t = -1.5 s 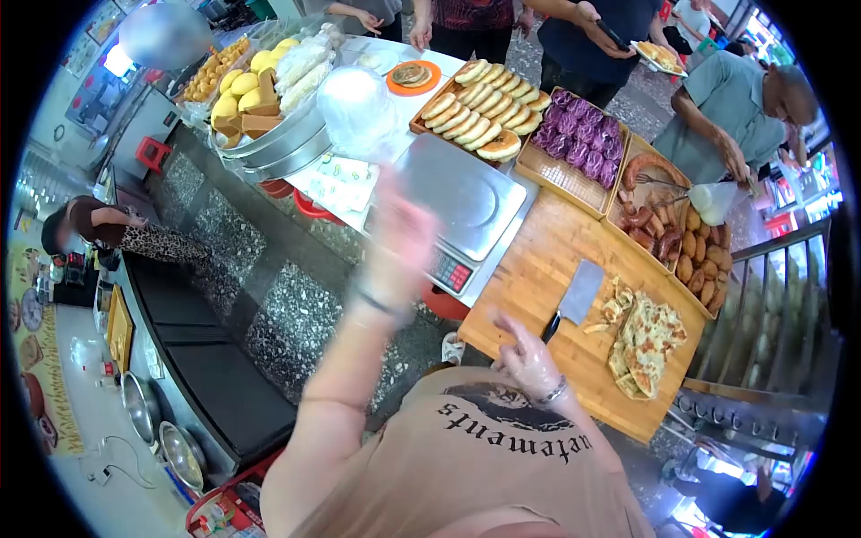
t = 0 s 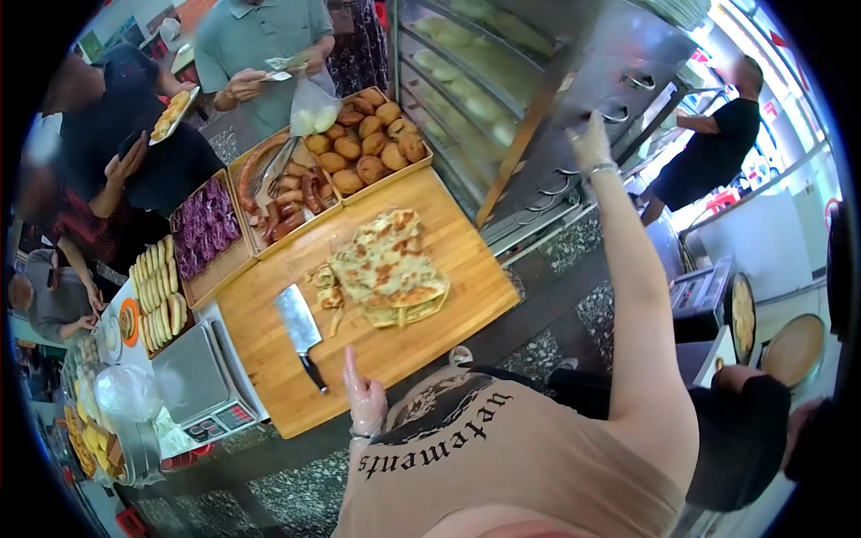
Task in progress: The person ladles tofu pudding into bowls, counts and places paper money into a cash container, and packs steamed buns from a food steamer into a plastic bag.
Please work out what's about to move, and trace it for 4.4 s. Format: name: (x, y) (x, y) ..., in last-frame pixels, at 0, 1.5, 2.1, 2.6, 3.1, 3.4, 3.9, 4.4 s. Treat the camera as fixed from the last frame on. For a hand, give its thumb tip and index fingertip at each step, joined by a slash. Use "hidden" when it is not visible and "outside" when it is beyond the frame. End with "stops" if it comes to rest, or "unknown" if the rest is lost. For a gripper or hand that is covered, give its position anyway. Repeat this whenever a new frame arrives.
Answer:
metal steamer drawer: (592, 141) (605, 134) (600, 142) (617, 152) (594, 143) stops
left hand: (372, 387)/(349, 352) (399, 390)/(376, 359) (440, 367)/(423, 332) (426, 378)/(401, 345) (354, 396)/(329, 365) (192, 407)/(170, 391) (112, 386)/(102, 379) (120, 389)/(120, 385)
right hand: (571, 130)/(592, 112) (619, 147)/(625, 145) (611, 161)/(613, 136) (609, 180)/(617, 169) (613, 165)/(613, 155) (493, 222)/(494, 206) (324, 334)/(327, 324) (278, 335)/(277, 326)

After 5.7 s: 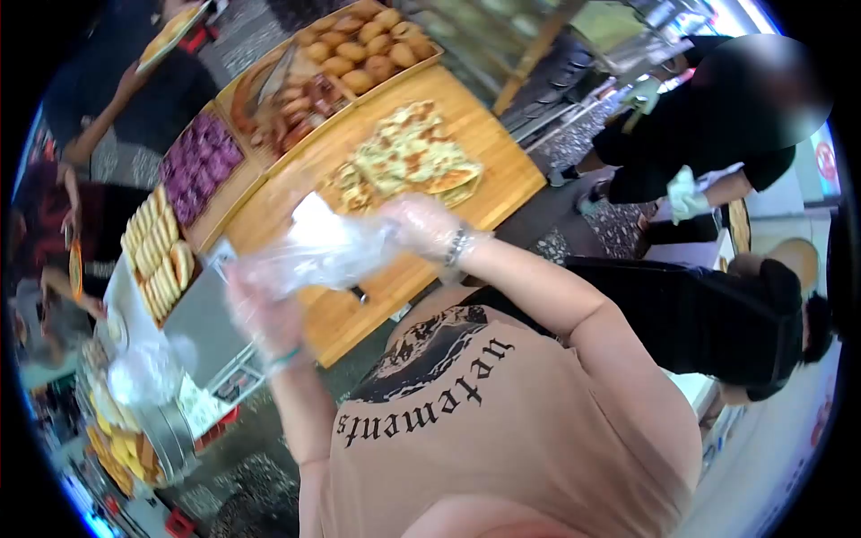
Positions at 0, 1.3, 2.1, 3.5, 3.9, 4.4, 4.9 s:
clear plastic bag: (327, 250) (657, 87) (658, 71) (651, 67) (651, 52) (654, 61) (664, 67)
yellowish steamer liner cloth: hidden hidden (593, 29) (647, 93) stops
left hand: (238, 271)/(259, 253) (641, 93)/(621, 87) (649, 68)/(631, 50) (653, 52)/(640, 54) (647, 49)/(648, 49) (643, 67)/(625, 60) (659, 83)/(639, 72)
right hand: (387, 226)/(381, 222) (683, 48)/(673, 35) (647, 58)/(628, 35) (661, 61)/(647, 46) (656, 34)/(643, 28) (671, 53)/(661, 37) (635, 26)/(622, 18)

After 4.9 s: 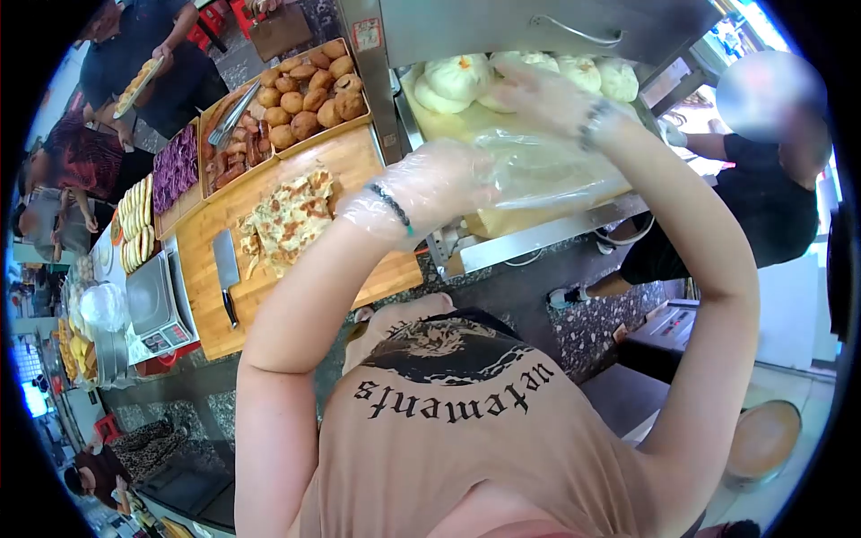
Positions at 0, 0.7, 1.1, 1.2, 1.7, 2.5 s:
clear plastic bag: (541, 168) (513, 167) (524, 148) (518, 151) (520, 150) (530, 150)
steamed bun with orange dot: (457, 75) (552, 75) (489, 162) stops
white steamed bun: (530, 62) (530, 62) (530, 62) (530, 62) (570, 82) (539, 144)
left hand: (494, 204)/(481, 177) (458, 161)/(466, 139) (462, 172)/(472, 138) (470, 178)/(470, 137) (469, 179)/(463, 127) (443, 163)/(463, 132)
right hand: (496, 90)/(502, 77) (557, 68)/(548, 58) (550, 66)/(559, 72) (519, 71)/(539, 70) (566, 88)/(595, 65) (565, 77)/(589, 64)

